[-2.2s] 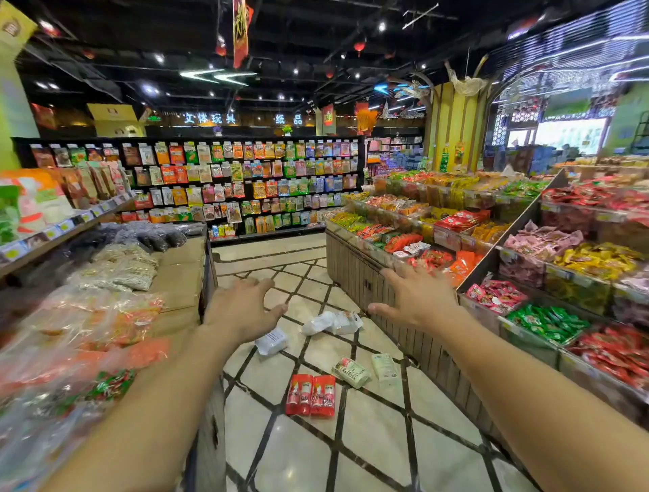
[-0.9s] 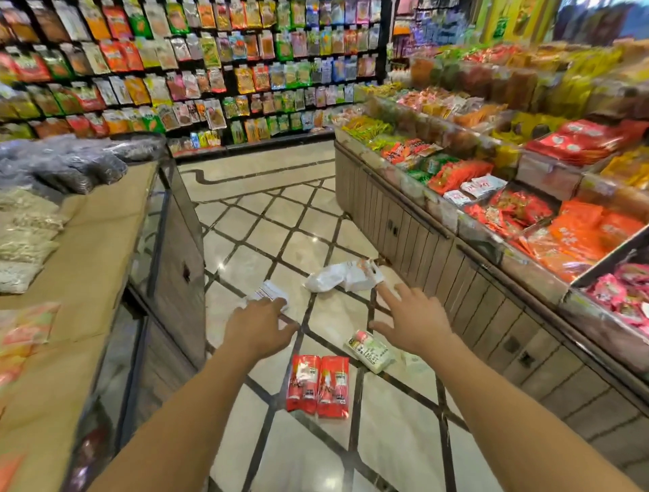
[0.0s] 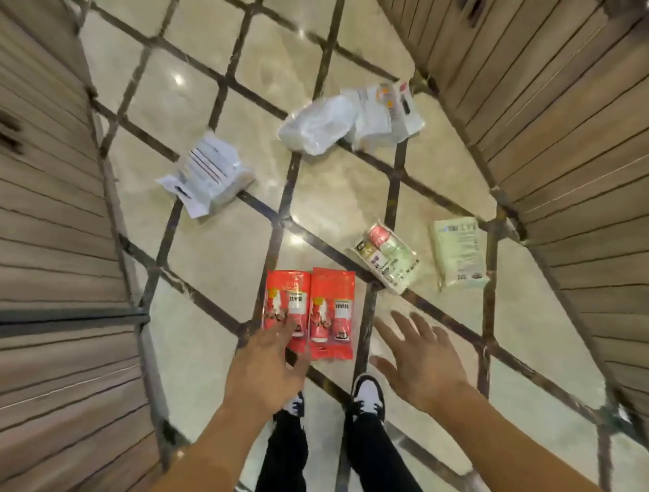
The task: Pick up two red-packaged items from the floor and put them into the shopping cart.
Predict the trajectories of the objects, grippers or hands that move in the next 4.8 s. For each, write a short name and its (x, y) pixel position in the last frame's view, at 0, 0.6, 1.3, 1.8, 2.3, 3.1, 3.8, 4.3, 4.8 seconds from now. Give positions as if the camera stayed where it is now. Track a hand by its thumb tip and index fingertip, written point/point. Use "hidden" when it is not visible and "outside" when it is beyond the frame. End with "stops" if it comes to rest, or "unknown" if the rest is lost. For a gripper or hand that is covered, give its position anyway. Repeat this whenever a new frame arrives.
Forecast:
red pack of paper cups: (288, 304) (286, 304) (299, 288) hidden hidden hidden hidden hidden outside
red pack of paper cups: (332, 312) (332, 309) (371, 290) hidden hidden hidden hidden hidden outside
left hand: (311, 346)/(297, 316) (296, 311)/(265, 293) (306, 289)/(279, 273) unknown
right hand: (371, 348)/(373, 306) (325, 311)/(346, 301) (365, 276)/(395, 258) unknown

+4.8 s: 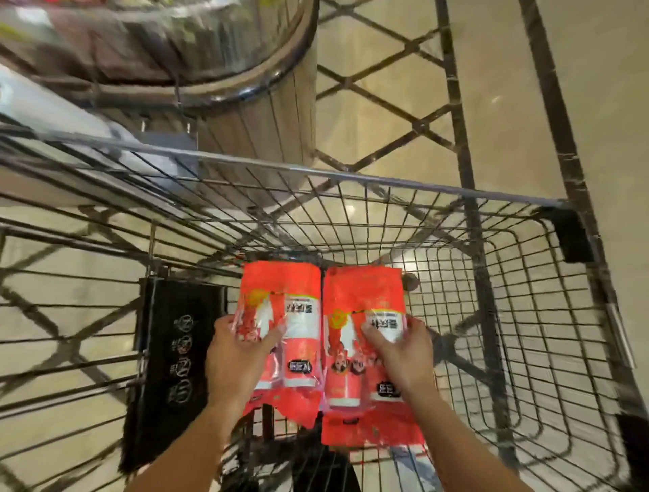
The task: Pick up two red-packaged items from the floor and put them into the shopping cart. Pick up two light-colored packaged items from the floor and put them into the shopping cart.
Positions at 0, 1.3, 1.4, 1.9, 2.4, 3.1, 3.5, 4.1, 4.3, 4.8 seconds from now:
red pack of paper cups: (280, 333) (149, 426) stops
red pack of paper cups: (366, 347) outside stops

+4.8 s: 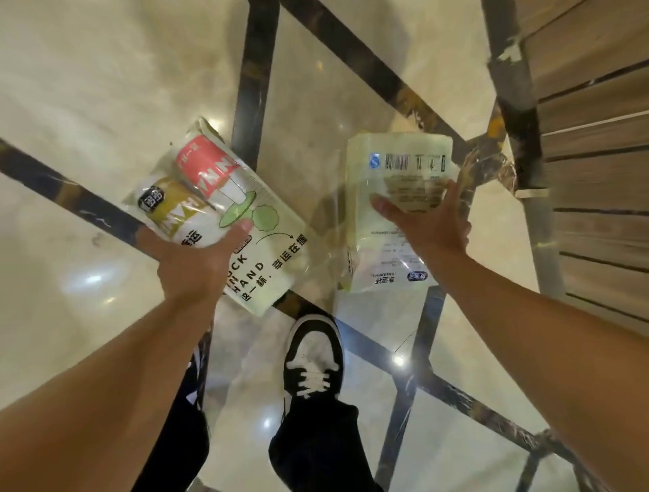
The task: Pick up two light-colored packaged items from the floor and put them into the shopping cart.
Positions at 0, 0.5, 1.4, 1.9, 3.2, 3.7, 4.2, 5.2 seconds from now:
pale green cup pack with bold lettering: (225, 218) (223, 222) hidden hidden hidden hidden outside outside
pale green cup pack with barcode: (396, 211) (387, 236) hidden hidden hidden hidden outside outside
left hand: (244, 225)/(167, 235) (255, 201)/(168, 194) unknown
right hand: (375, 199)/(440, 183) (377, 224)/(431, 207) unknown

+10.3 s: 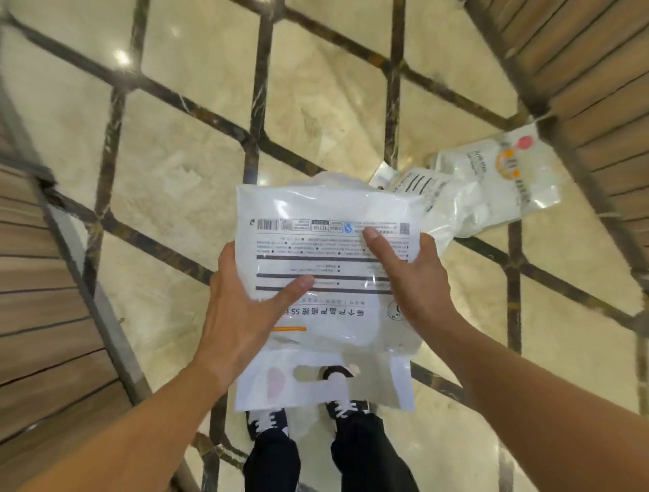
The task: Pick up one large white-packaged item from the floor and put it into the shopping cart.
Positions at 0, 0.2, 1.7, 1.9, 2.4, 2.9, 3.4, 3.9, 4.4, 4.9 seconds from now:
large white plastic package with handle: (327, 289) (431, 260) hidden hidden hidden hidden hidden hidden hidden hidden
left hand: (311, 283)/(258, 238) (481, 213)/(345, 118) unknown
right hand: (369, 234)/(389, 238) (640, 114)/(561, 171) unknown

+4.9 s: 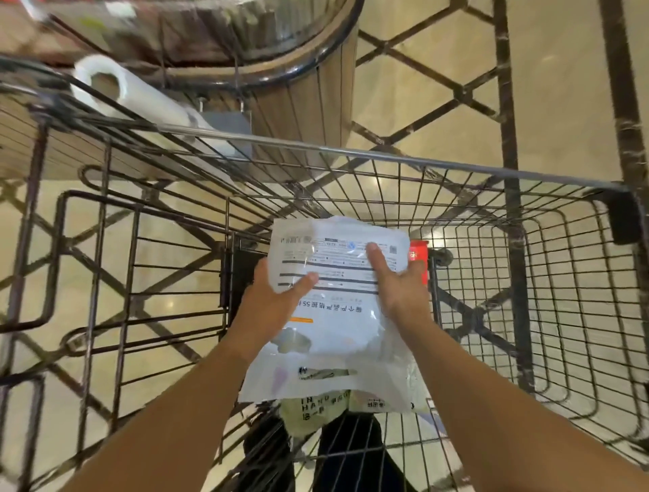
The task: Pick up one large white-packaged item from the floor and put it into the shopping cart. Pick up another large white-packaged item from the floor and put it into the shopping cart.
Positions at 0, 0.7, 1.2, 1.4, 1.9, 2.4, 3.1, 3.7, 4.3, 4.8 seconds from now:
large white plastic package with handle: (338, 309) (288, 371) hidden hidden hidden hidden hidden hidden hidden hidden
left hand: (313, 280)/(288, 262) outside unknown
right hand: (368, 241)/(406, 252) (187, 256)/(303, 136) unknown

